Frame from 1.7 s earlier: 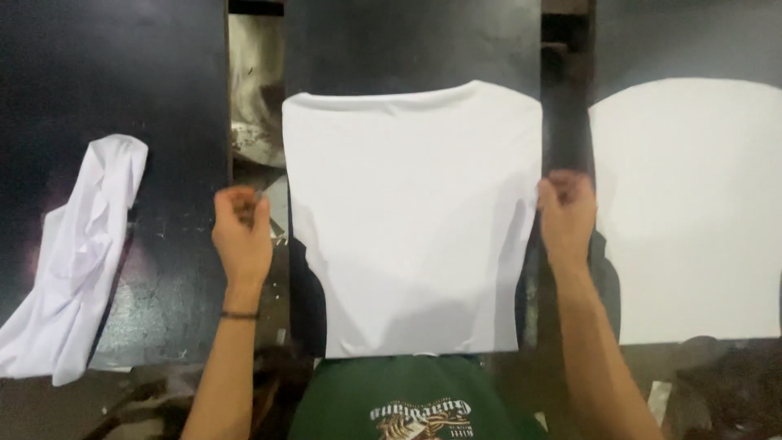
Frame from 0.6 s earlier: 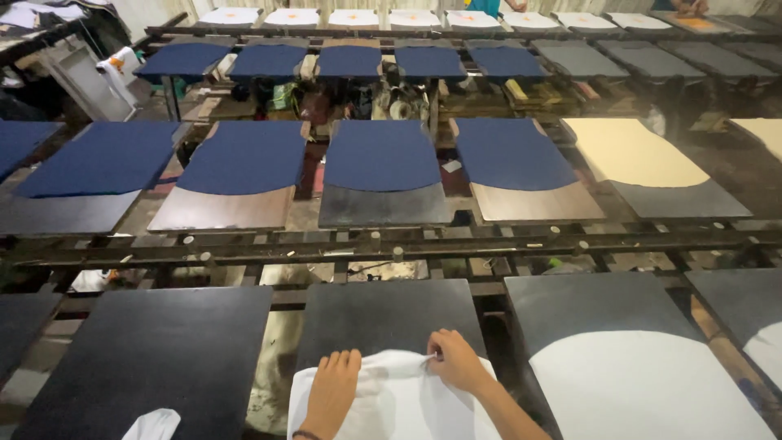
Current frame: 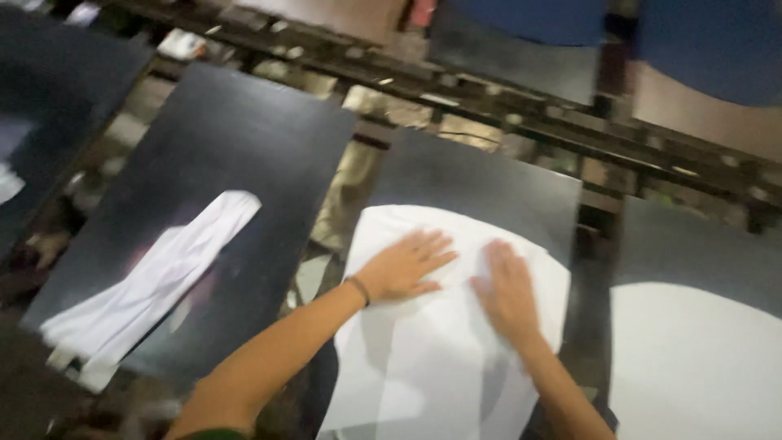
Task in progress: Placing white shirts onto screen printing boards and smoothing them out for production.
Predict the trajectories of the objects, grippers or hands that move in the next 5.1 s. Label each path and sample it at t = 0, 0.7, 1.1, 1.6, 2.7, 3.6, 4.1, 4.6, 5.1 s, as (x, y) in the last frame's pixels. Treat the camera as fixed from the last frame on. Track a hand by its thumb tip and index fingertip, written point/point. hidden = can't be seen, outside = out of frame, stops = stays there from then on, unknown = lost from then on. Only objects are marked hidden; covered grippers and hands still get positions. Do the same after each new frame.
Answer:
white shirt panel: (446, 328) (426, 332) stops
white shirt panel: (153, 284) (153, 284) (142, 317) (135, 337) (82, 386) outside (15, 86) (185, 160) (176, 177)
left hand: (445, 287)/(456, 253) (31, 346)/(15, 345) (88, 388)/(97, 390) (2, 407)/(2, 421) outside outside outside (92, 169)/(99, 178) (67, 238)/(93, 238)
right hand: (477, 282)/(491, 250) (457, 231)/(461, 213) (100, 415)/(113, 427) (196, 399)/(198, 389) (127, 432)/(114, 421) (103, 409)/(126, 372) (176, 105)/(173, 109) (258, 212)/(263, 213) (224, 286)/(231, 288)

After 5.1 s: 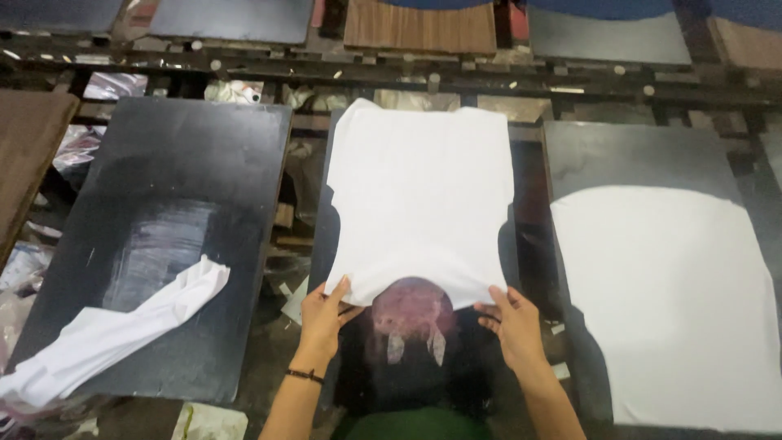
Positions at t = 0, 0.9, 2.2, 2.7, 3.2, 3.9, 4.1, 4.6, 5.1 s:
white shirt panel: (420, 198) (412, 280) (419, 273) (437, 263) (422, 279) stops
white shirt panel: (120, 332) (120, 332) (120, 332) (120, 332) (120, 332) (120, 332) (123, 332) (143, 356) (166, 345)
left hand: (348, 279)/(350, 275) (327, 408)/(319, 420) (325, 195)/(319, 191) (317, 187)/(317, 190) (106, 301)/(98, 282) (50, 335)/(22, 325) (58, 353)/(34, 356) outside (46, 365)/(65, 359)
right hand: (490, 288)/(490, 290) (508, 407)/(511, 417) (524, 207)/(528, 204) (538, 205)/(541, 202) (482, 219)/(484, 224) (198, 402)/(195, 401) outside (166, 409)/(146, 430) (106, 401)/(112, 400)

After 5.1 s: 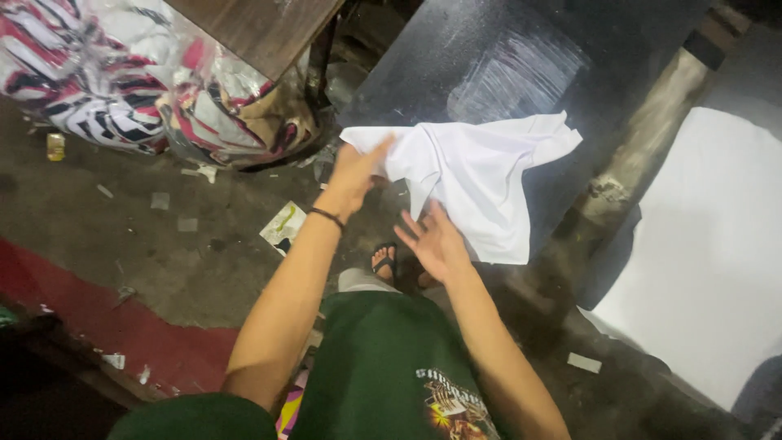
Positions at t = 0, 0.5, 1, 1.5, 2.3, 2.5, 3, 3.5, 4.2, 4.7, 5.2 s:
white shirt panel: (474, 177) (463, 216) (357, 209) (337, 206) (510, 123) (510, 123) (495, 146) (553, 165) outside outside outside
left hand: (405, 135)/(381, 132) (363, 205)/(370, 201) (201, 146)/(223, 131) (267, 173)/(271, 113) (394, 98)/(327, 72) (401, 163)/(322, 135) (416, 188)/(427, 197) outside/(444, 57) outside outside (462, 16)/(447, 33)
right hand: (432, 199)/(428, 200) (485, 324)/(482, 327) (426, 317)/(424, 320) (353, 204)/(367, 189) (588, 227)/(628, 246) (553, 228)/(532, 229) (484, 251)/(478, 240) (728, 266)/(721, 245) outside (674, 85)/(668, 84) (576, 104)/(584, 113)

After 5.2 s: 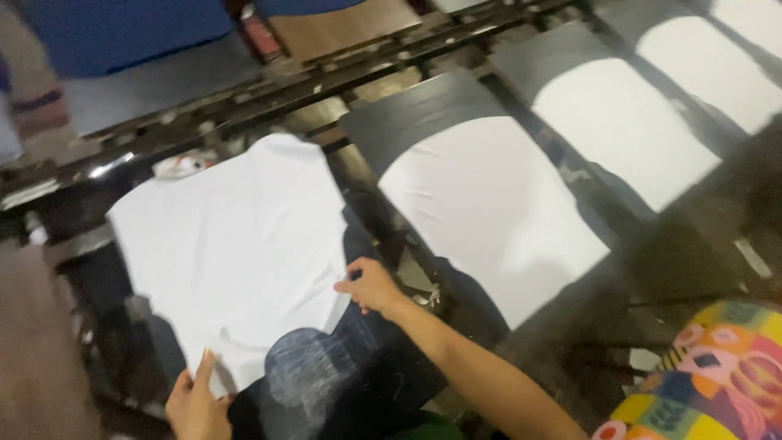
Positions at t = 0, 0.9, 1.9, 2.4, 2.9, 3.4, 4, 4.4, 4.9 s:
white shirt panel: (238, 251) (257, 287) (301, 370) (297, 362) (304, 343) (300, 341) (301, 341) (308, 341) (307, 337)
left hand: (207, 351)/(214, 367) (211, 421)/(214, 431) outside outside (173, 352)/(161, 354) (128, 310)/(128, 318) (129, 297)/(123, 295) (189, 274)/(180, 278) (139, 289)/(121, 285)
right hand: (336, 286)/(346, 275) (386, 315)/(392, 310) (446, 408)/(450, 403) (460, 390)/(470, 384) (353, 232)/(367, 216) (364, 196)/(370, 197) (330, 194)/(333, 185) (304, 205)/(306, 203) (341, 185)/(345, 182)

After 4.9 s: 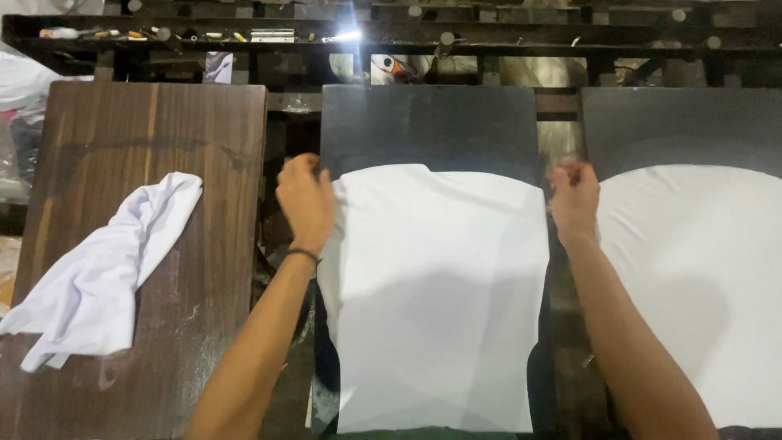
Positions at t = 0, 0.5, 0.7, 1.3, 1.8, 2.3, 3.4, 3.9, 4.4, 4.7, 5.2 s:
white shirt panel: (108, 271) (108, 271) (108, 271) (108, 271) (108, 271) (111, 266) outside outside outside outside outside
left hand: (325, 173)/(316, 163) (304, 182)/(302, 189) (308, 181)/(308, 186) (400, 287)/(383, 252) (385, 369)/(379, 332) (88, 332)/(63, 322) outside outside outside outside outside
right hand: (556, 172)/(561, 169) (553, 184)/(560, 187) (551, 185)/(557, 185) (449, 283)/(466, 252) (447, 306)/(464, 269) (262, 437)/(264, 405) outside (63, 326)/(63, 324) (18, 370)/(4, 358) outside outside

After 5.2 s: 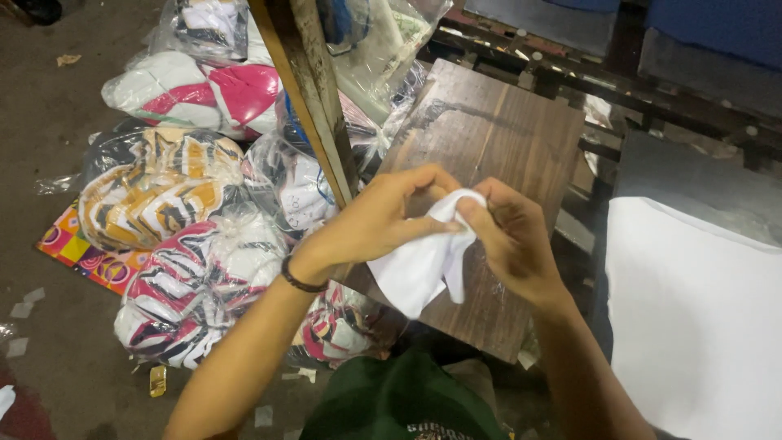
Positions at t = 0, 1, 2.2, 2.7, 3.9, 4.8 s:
white shirt panel: (428, 254) (444, 264) (527, 106) (506, 101) (475, 171) (466, 208)
left hand: (462, 232)/(467, 200) (371, 199)/(343, 194) outside (398, 81)/(398, 62) (375, 217)/(361, 210) (357, 275)/(342, 272)
right hand: (456, 197)/(460, 223) (564, 334)/(542, 309) (763, 12)/outside (637, 197)/(636, 184) (531, 278)/(530, 282) (526, 342)/(521, 345)

